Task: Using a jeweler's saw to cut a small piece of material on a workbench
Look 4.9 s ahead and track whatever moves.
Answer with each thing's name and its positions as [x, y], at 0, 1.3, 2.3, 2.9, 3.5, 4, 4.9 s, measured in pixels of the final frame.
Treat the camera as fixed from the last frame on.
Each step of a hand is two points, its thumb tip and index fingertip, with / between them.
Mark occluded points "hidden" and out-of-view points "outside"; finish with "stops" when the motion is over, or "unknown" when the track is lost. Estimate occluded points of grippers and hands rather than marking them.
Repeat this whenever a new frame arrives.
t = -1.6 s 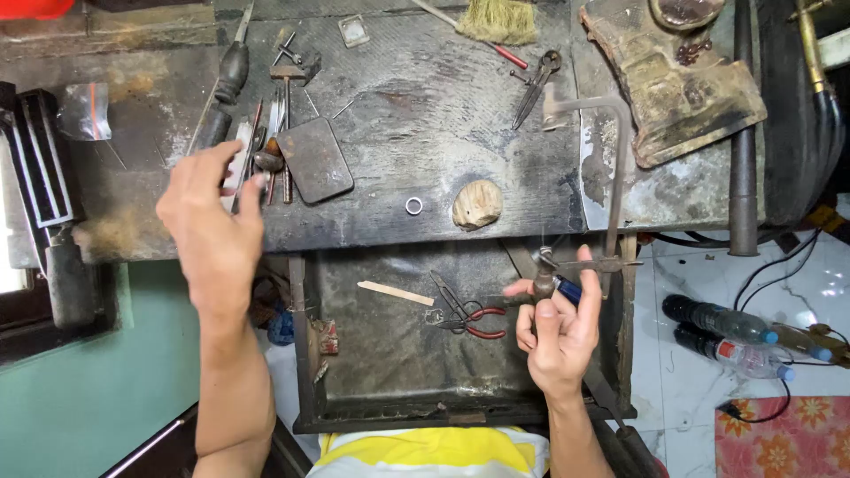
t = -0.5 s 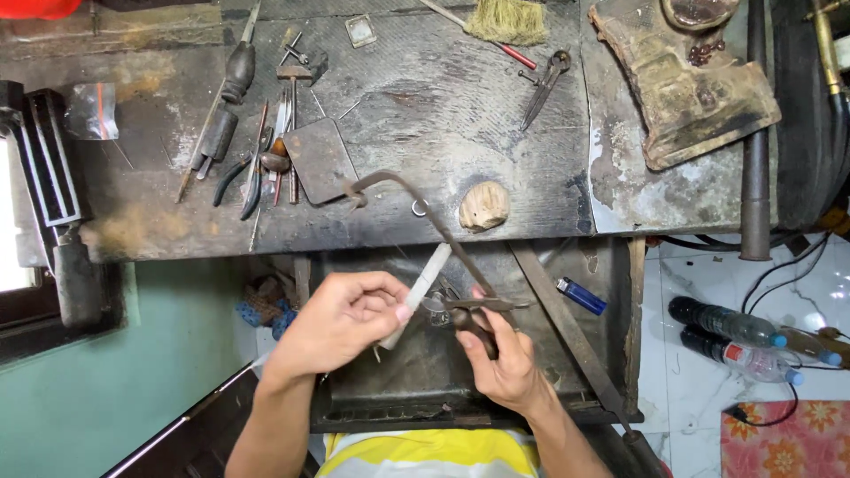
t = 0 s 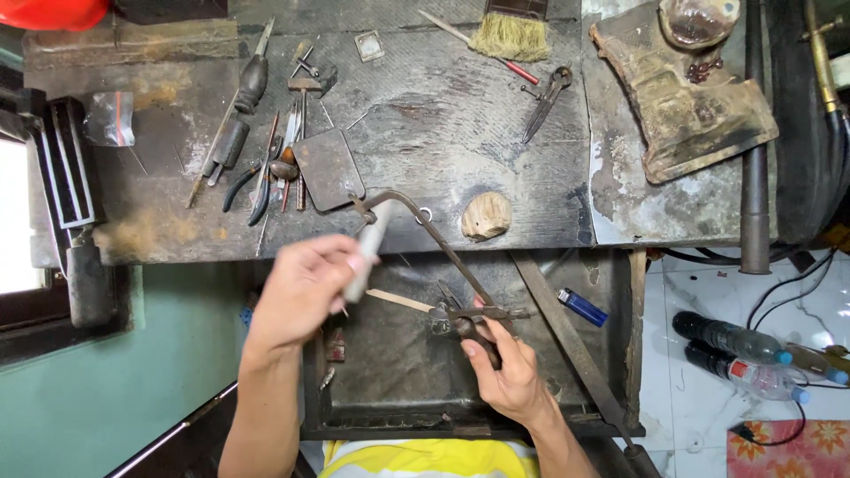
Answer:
jeweler's saw: [449, 252] [472, 227] [465, 230] [467, 237] [458, 210] [473, 246] [456, 209]
white wax stick: [368, 250] [252, 173] stops
small silver ring: [424, 215] [458, 212] stops
left hand: [361, 264]/[373, 265] [455, 216]/[454, 212] [453, 214]/[450, 212] [447, 212]/[449, 216] stops
right hand: [468, 348]/[481, 312] [490, 301]/[493, 277] [485, 297]/[485, 272] [491, 308]/[490, 280] [478, 281]/[479, 250] [494, 316]/[494, 290] [480, 282]/[482, 254]

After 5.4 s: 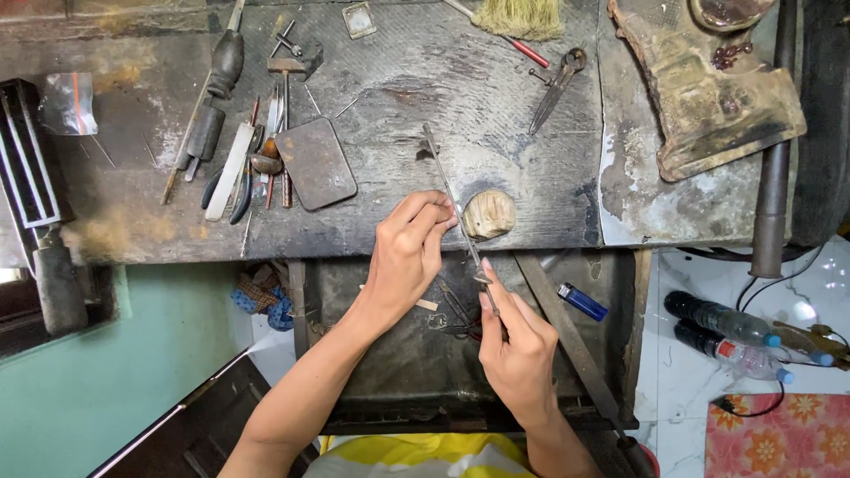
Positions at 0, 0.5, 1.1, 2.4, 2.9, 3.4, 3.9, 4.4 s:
jeweler's saw: [461, 223] [459, 219] [467, 231] [470, 232] [466, 227] [476, 253] [463, 214] [475, 247]
right hand: [486, 298]/[486, 268] [483, 296]/[484, 266] [490, 309]/[491, 281] [491, 308]/[492, 279] [486, 304]/[486, 274] [494, 333]/[498, 305] [478, 291]/[483, 268] [491, 324]/[492, 298]

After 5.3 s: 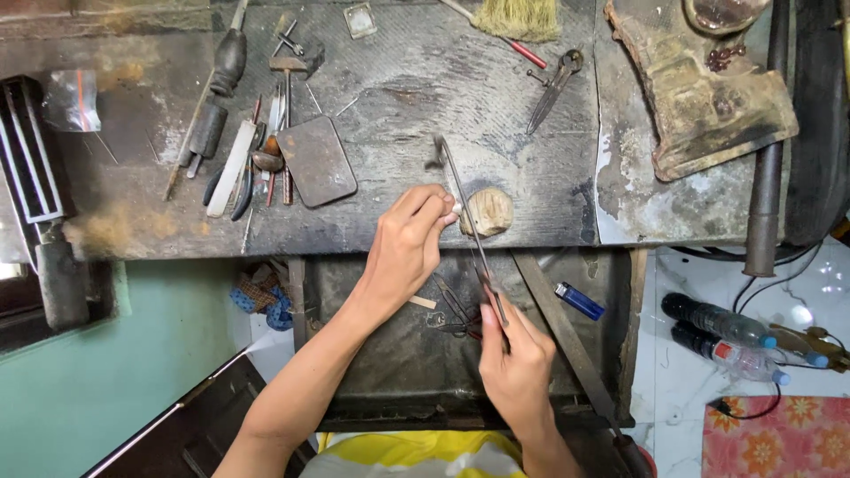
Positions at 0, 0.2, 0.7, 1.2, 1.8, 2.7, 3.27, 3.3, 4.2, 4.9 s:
jeweler's saw: [474, 235] [474, 227] [473, 228] [479, 238] [468, 212] [463, 205] [480, 233] [479, 235] [479, 238] [475, 223]
right hand: [486, 311]/[488, 287] [480, 303]/[481, 278] [481, 302]/[479, 277] [485, 310]/[484, 282] [482, 288]/[480, 264] [480, 284]/[479, 263] [491, 307]/[488, 285] [492, 307]/[488, 285] [492, 308]/[490, 292] [487, 293]/[483, 276]

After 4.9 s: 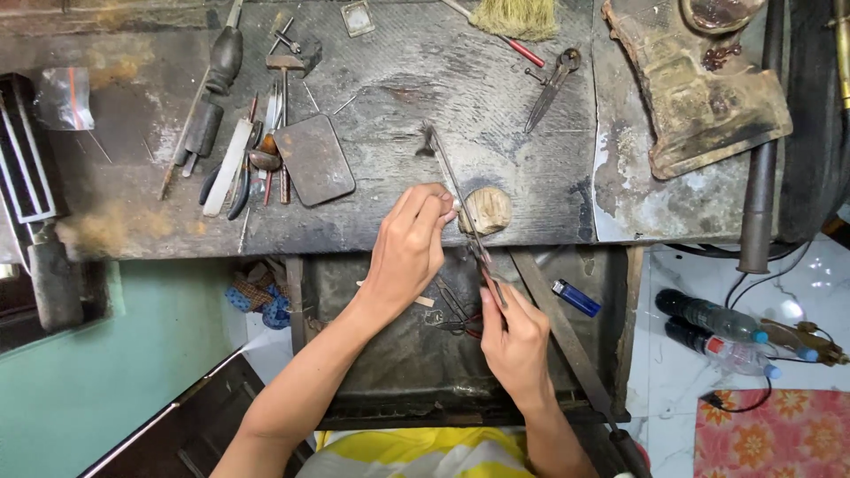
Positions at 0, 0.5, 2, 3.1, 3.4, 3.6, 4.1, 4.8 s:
jeweler's saw: [473, 223] [475, 227] [481, 238] [475, 226] [483, 240] [469, 213] [477, 223] [469, 208]
right hand: [485, 293]/[481, 276] [491, 304]/[490, 279] [495, 313]/[492, 289] [493, 297]/[493, 275] [502, 315]/[502, 293] [488, 289]/[485, 265] [493, 303]/[490, 278] [487, 287]/[486, 262]

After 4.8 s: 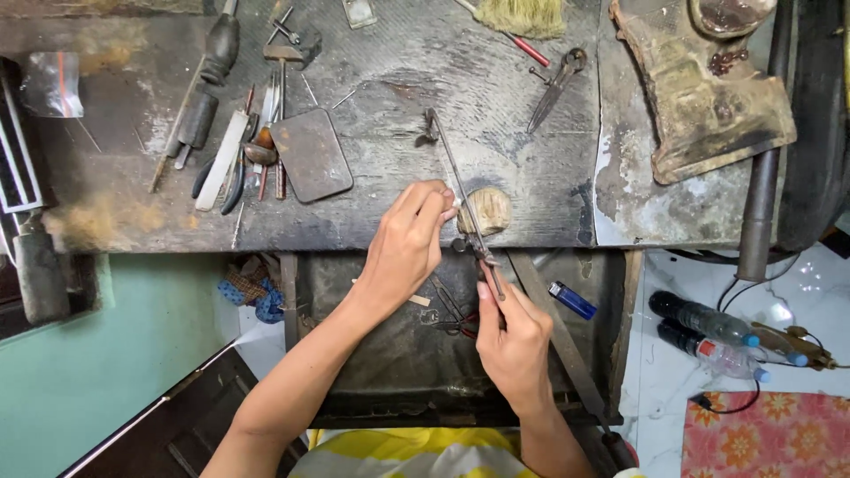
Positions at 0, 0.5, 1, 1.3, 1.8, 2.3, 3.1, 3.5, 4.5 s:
jeweler's saw: [469, 208] [483, 238] [473, 209] [483, 230] [478, 219] [489, 236] [479, 231] [483, 244] [604, 214]
left hand: [444, 206]/[443, 214] [440, 206]/[443, 215] [442, 206]/[440, 220] [442, 207]/[442, 219] [442, 206]/[442, 216] [444, 205]/[442, 217] [444, 204]/[441, 216] [444, 205]/[441, 217] [453, 215]/[450, 187]
right hand: [485, 289]/[484, 263] [489, 320]/[489, 294] [483, 295]/[482, 268] [485, 308]/[486, 281] [480, 303]/[480, 274] [486, 312]/[488, 284] [477, 305]/[479, 279] [477, 317]/[481, 291] [529, 303]/[545, 276]

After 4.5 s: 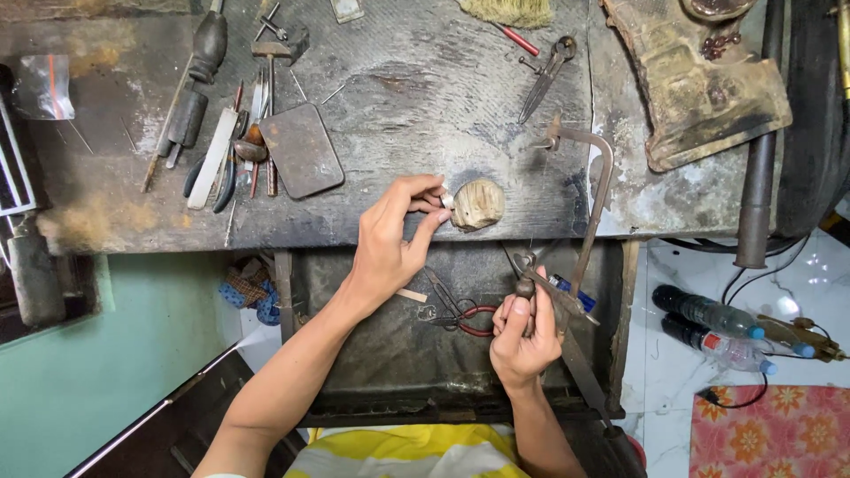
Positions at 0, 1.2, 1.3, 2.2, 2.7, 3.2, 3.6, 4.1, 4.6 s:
jeweler's saw: [598, 206] [654, 245] [686, 271] [523, 244] [437, 251] [550, 231] [582, 226] [485, 220] [456, 208]
white wax stick: [212, 158] [212, 158] [212, 158] [320, 232] [382, 273] [208, 143] [199, 151] stops
small silver ring: [448, 200] [411, 202] [411, 202] [411, 202] [411, 202] [411, 202] [429, 194] [446, 200] [446, 199]
left hand: [444, 209]/[440, 181] [410, 302]/[411, 295] [368, 269]/[366, 243] [289, 254]/[308, 233] [362, 290]/[385, 265] [209, 166]/[184, 150] [425, 203]/[429, 183] [446, 207]/[445, 195] [443, 203]/[439, 202]
right hand: [525, 297]/[540, 270] [531, 321]/[560, 292] [536, 333]/[570, 303] [484, 326]/[497, 299] [448, 338]/[458, 306] [503, 326]/[519, 297] [518, 321]/[544, 291] [486, 302]/[499, 275] [474, 288]/[479, 261]

